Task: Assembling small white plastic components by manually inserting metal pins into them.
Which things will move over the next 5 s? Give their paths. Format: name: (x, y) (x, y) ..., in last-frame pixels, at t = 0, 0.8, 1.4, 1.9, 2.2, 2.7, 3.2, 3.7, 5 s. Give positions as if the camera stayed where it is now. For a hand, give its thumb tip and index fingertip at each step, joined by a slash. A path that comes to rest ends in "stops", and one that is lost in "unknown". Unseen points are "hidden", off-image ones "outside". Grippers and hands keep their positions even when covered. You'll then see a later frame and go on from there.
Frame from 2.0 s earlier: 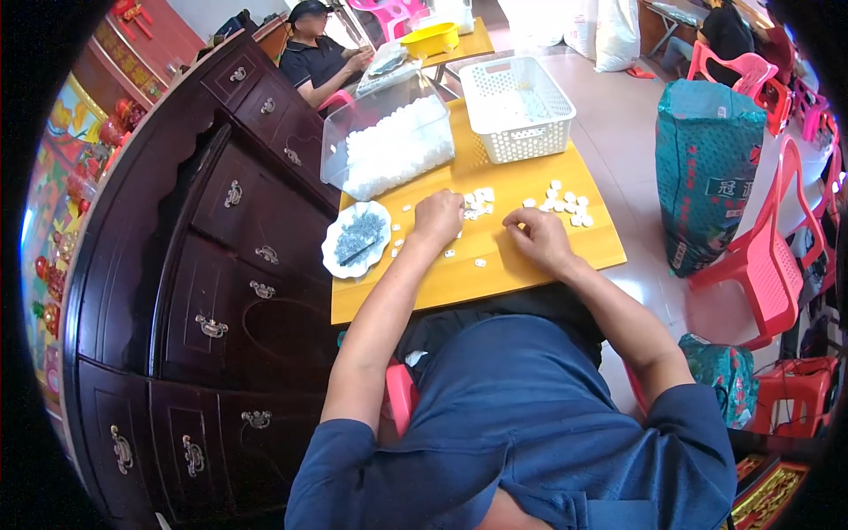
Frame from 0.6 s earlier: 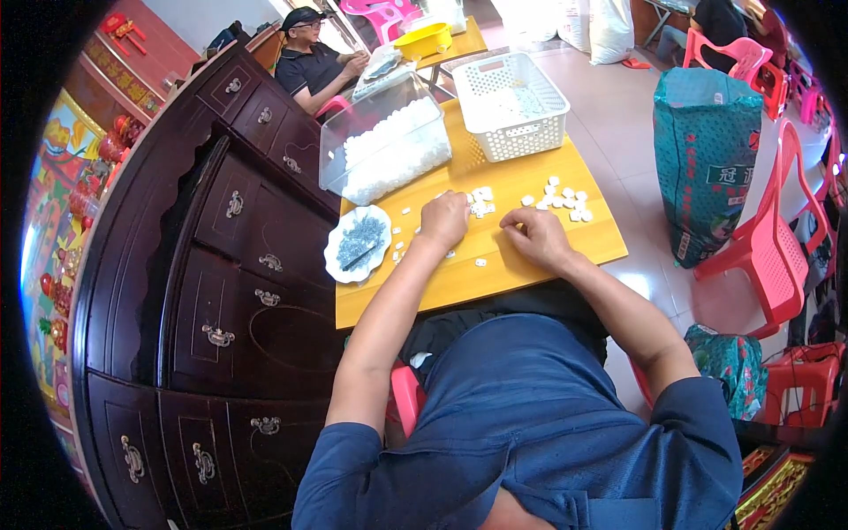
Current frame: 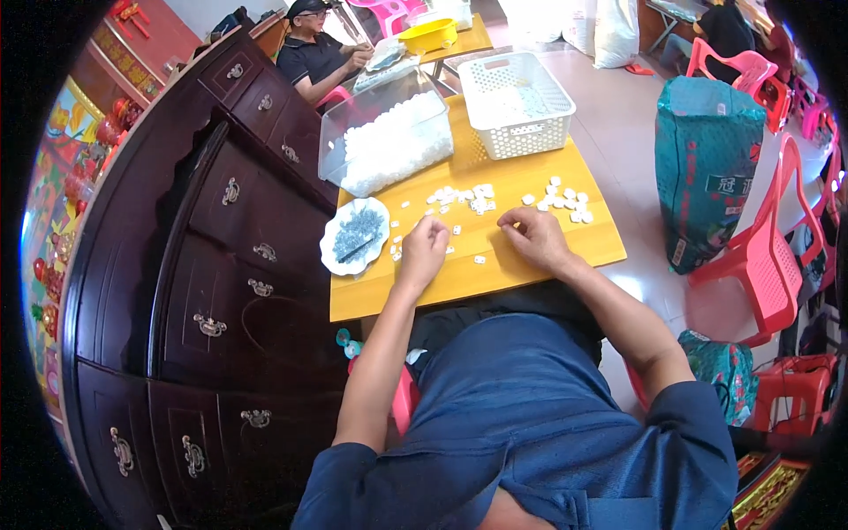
small white plastic component: hidden hidden hidden (469, 224) (469, 224) (480, 221) (490, 217) (492, 222) (461, 243)
left hand: (445, 231)/(443, 231) (442, 242)/(440, 239) (444, 242)/(441, 238) (444, 241)/(442, 239) (444, 241)/(442, 237) (444, 241)/(443, 238) (445, 241)/(442, 240) (445, 242)/(442, 242) (457, 243)/(453, 242)
right hand: (506, 229)/(504, 224) (497, 211)/(496, 203) (501, 217)/(502, 218) (500, 214)/(500, 216) (482, 218)/(482, 213) (469, 222)/(476, 221) (492, 214)/(492, 222) (492, 213)/(491, 219) (468, 243)/(466, 238)

